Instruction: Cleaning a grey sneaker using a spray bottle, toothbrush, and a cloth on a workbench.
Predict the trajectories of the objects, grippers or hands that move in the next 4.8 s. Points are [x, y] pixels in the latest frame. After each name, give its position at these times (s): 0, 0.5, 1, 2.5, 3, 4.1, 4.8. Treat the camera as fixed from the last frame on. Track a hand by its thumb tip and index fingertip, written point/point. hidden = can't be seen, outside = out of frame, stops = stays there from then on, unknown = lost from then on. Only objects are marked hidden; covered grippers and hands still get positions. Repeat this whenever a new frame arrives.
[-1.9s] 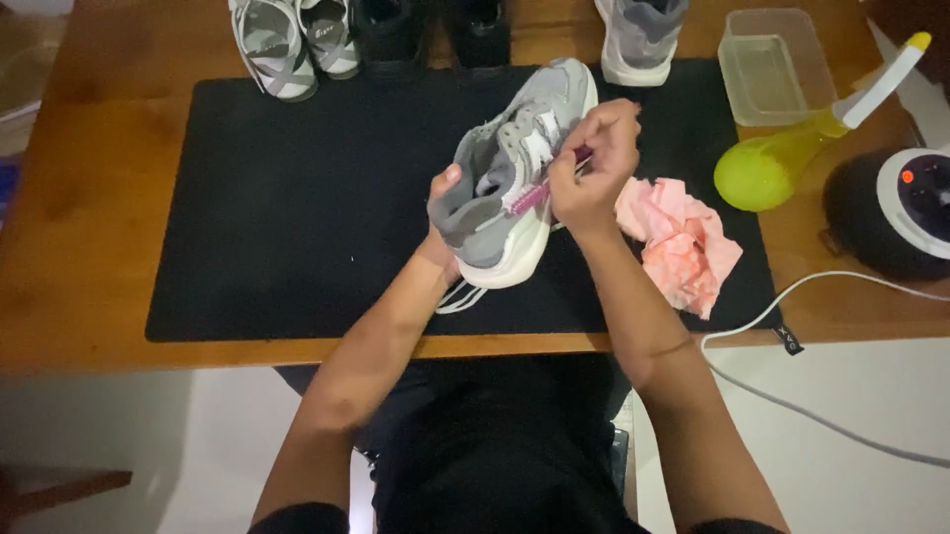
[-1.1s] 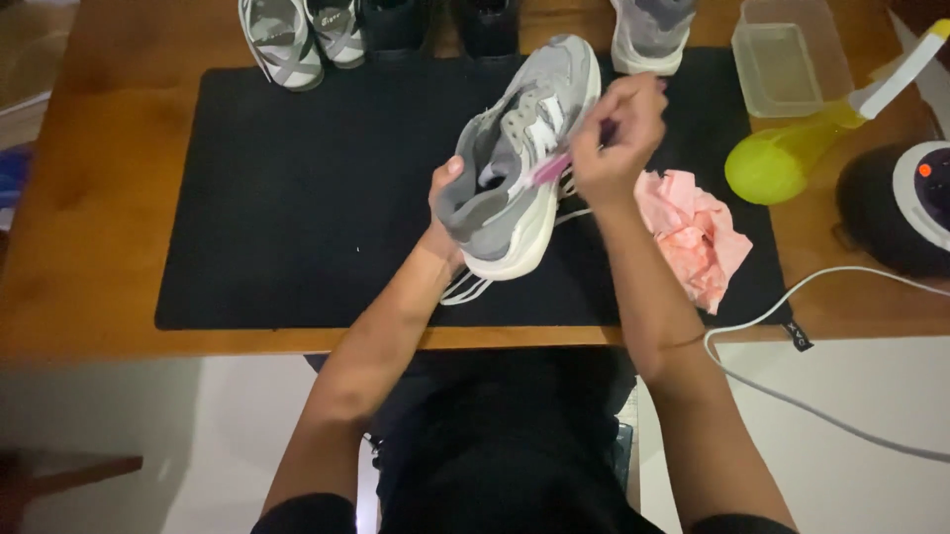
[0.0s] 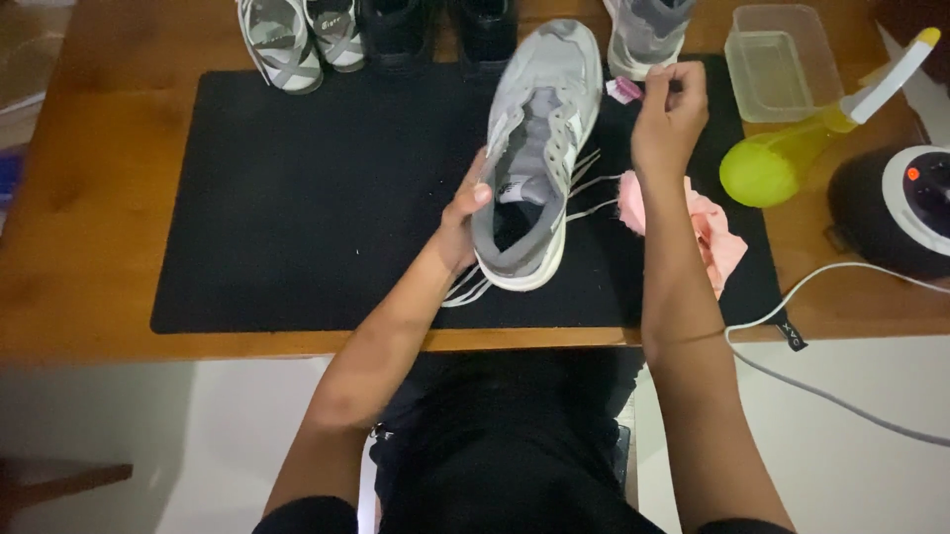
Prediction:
grey sneaker: [536, 153] [489, 122] [487, 124] [506, 143] [437, 107] [481, 129] [476, 143]
pink toothbrush: [650, 93] [604, 134] [578, 179] stops
yellow spray bottle: [799, 144] [799, 144] [799, 144] [799, 144] [787, 149] [612, 238] [653, 258]
left hand: [484, 191]/[510, 151] [495, 179]/[453, 114] [499, 175]/[453, 132] [437, 146]/[485, 135] [411, 142]/[433, 119] [499, 185]/[387, 128] [483, 188]/[443, 177]
right hand: [663, 69]/[658, 82] [590, 103]/[593, 119] [563, 132]/[575, 87] [717, 71]/[724, 67] [813, 94]/[888, 71] [587, 210]/[562, 188] [618, 229]/[599, 210]

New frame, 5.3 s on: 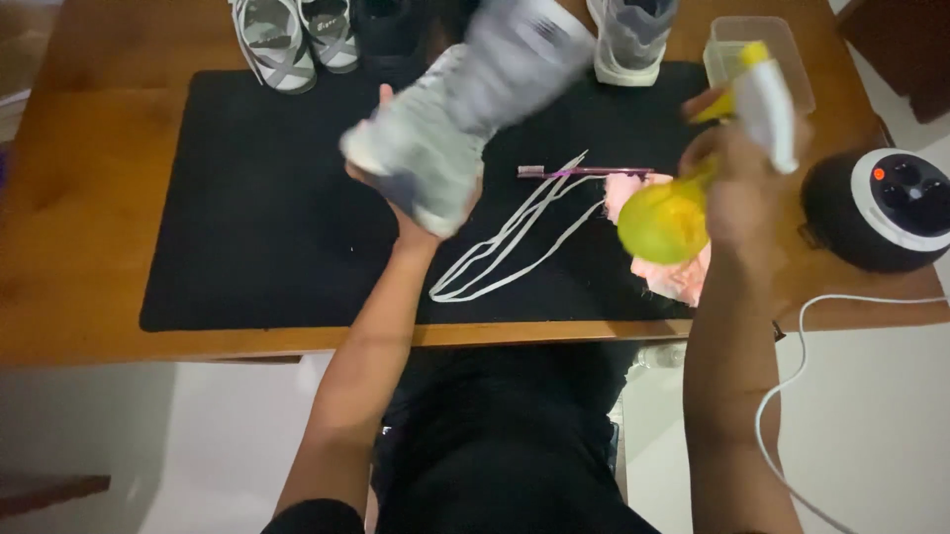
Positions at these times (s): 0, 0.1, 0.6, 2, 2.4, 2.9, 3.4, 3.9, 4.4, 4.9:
grey sneaker: [438, 131] [409, 135] [418, 127] [441, 99] [442, 119] [448, 126] [477, 111] [482, 103] [478, 98] [479, 96]
pink toothbrush: [588, 172] [588, 172] [588, 172] [566, 71] [536, 115] [542, 120] [559, 116] [550, 122] [557, 122] [562, 119]
yellow spray bottle: [695, 185] [710, 161] [727, 134] stops
left hand: [476, 171]/[441, 141] [468, 166]/[454, 134] [450, 153]/[410, 113] [428, 124]/[415, 132] [394, 120]/[403, 111] [396, 119]/[351, 96] [418, 117]/[373, 103] [414, 121]/[375, 111] stops
right hand: [714, 129]/[724, 94] [745, 102]/[772, 63] [730, 108]/[842, 84] [567, 81]/[560, 75] [515, 122]/[522, 120] [515, 120]/[527, 125] [541, 99]/[550, 119] [537, 106]/[543, 124] stops

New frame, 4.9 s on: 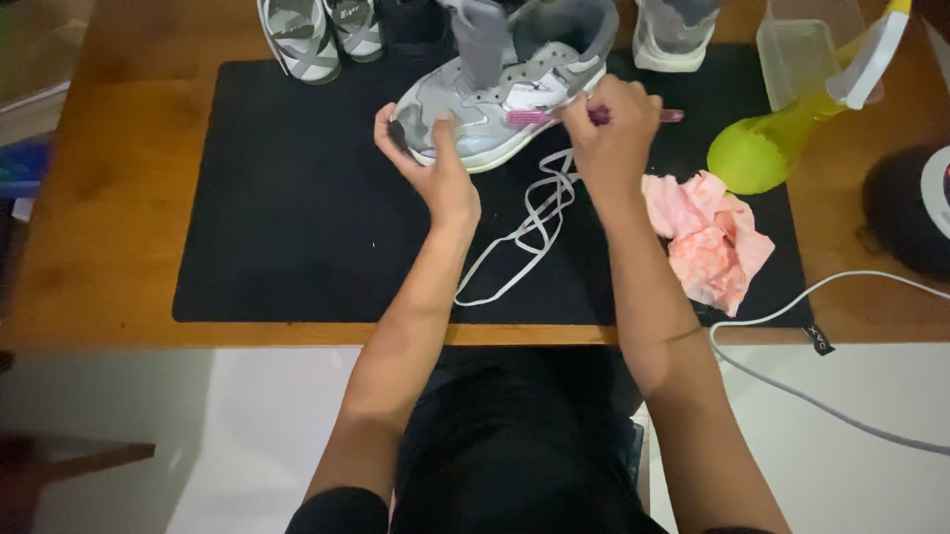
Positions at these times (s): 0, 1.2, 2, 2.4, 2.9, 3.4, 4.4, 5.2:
grey sneaker: [508, 89] [508, 94] [501, 98] [511, 107] [527, 117] [540, 110] [537, 112] [543, 107]
pink toothbrush: [595, 117] [577, 127] [588, 121] [588, 120] [607, 122] [605, 127] [542, 152] [553, 148]
left hand: [442, 118]/[396, 110] [407, 127]/[400, 111] [394, 124]/[389, 111] [436, 117]/[412, 112] [464, 117]/[427, 148] [471, 121]/[468, 112] [467, 132]/[477, 130] [470, 130]/[480, 123]
right hand: [576, 100]/[580, 123] [559, 114]/[568, 136] [573, 103]/[578, 125] [575, 102]/[579, 124] [586, 104]/[593, 125] [585, 113]/[590, 133] [526, 137]/[536, 160] [532, 144]/[544, 157]

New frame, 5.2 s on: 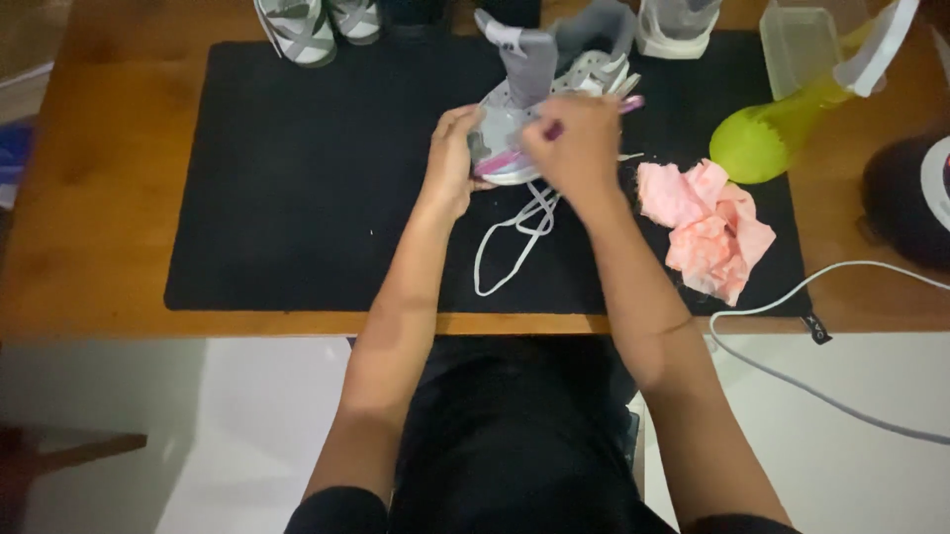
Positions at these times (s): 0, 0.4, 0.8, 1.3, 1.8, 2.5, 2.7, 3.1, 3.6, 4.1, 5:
pink toothbrush: [560, 132] [601, 110] [623, 108] [602, 109] [569, 121] [616, 106] [568, 120] [587, 114] [594, 114] [587, 117] [599, 108]
left hand: [474, 113]/[483, 106] [496, 114]/[483, 105] [480, 110]/[479, 103] [473, 109]/[481, 108] [475, 110]/[480, 107] [474, 109]/[478, 108] [477, 111]/[480, 107] [474, 111]/[478, 108] stops
right hand: [538, 127]/[550, 141] [579, 105]/[589, 121] [596, 98]/[608, 118] [572, 94]/[579, 115] [552, 107]/[559, 128] [592, 89]/[602, 112] [553, 108]/[564, 126] [566, 102]/[577, 121] [574, 94]/[582, 115] [573, 95]/[579, 118] [591, 89]/[594, 108]

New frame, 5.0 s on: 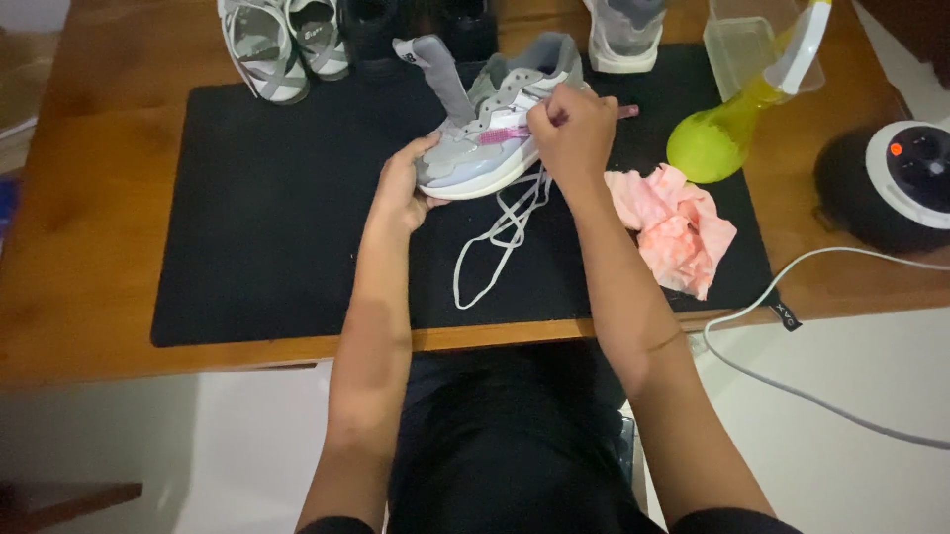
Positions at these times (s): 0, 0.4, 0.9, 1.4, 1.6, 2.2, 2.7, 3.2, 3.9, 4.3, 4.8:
grey sneaker: [500, 119] [502, 117] [502, 116] [500, 116] [503, 115] [498, 115] [499, 114] [505, 119] [500, 131] [482, 130] [481, 123]
pink toothbrush: [558, 123] [558, 122] [575, 114] [581, 116] [597, 114] [571, 112] [580, 102] [585, 106] [603, 107] [582, 111] [566, 122]
left hand: [435, 135]/[444, 142] [440, 132]/[448, 140] [438, 133]/[445, 141] [435, 134]/[442, 141] [434, 135]/[441, 143] [433, 135]/[442, 141] [436, 139]/[444, 142] [437, 140]/[446, 139] [429, 138]/[432, 132] [411, 135]/[412, 128] [408, 136]/[417, 135]
right hand: [549, 106]/[553, 124] [555, 98]/[555, 118] [565, 95]/[570, 115] [574, 95]/[580, 116] [590, 94]/[592, 114] [574, 88]/[575, 109] [583, 79]/[583, 104] [587, 86]/[586, 107] [603, 82]/[604, 106] [575, 88]/[577, 109] [555, 104]/[557, 120]

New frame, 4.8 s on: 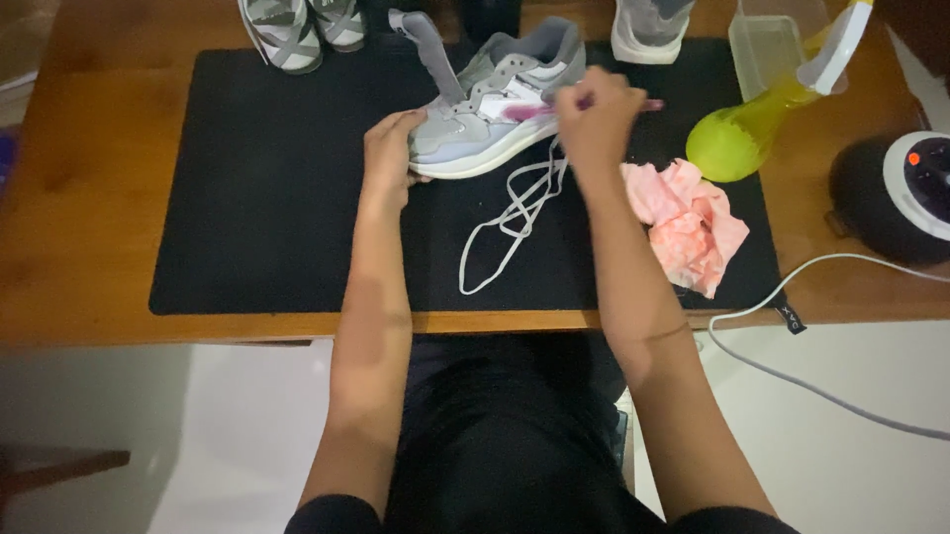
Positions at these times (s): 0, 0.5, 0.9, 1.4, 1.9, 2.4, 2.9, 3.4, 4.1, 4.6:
grey sneaker: [497, 104] [519, 118] [520, 119] [513, 97] [469, 83] [456, 77] [406, 77] [405, 88] [410, 98] [416, 98]
pink toothbrush: [583, 108] [589, 105] [575, 113] [570, 117] [553, 121] [588, 116] [608, 102] [592, 110] [590, 110] [564, 115]
left hand: [421, 112]/[430, 112] [459, 146]/[467, 153] [494, 150]/[498, 159] [488, 129]/[466, 124] [442, 132]/[457, 116] [472, 135]/[469, 101] [476, 120]/[435, 91] [433, 102]/[434, 100] [447, 105]/[440, 98] [450, 100]/[440, 102]
right hand: [573, 89]/[575, 106] [584, 87]/[592, 108] [564, 99]/[580, 116] [555, 102]/[569, 118] [536, 104]/[551, 126] [569, 107]/[590, 121] [593, 85]/[602, 106] [576, 92]/[585, 112] [574, 92]/[581, 110] [548, 99]/[555, 119]

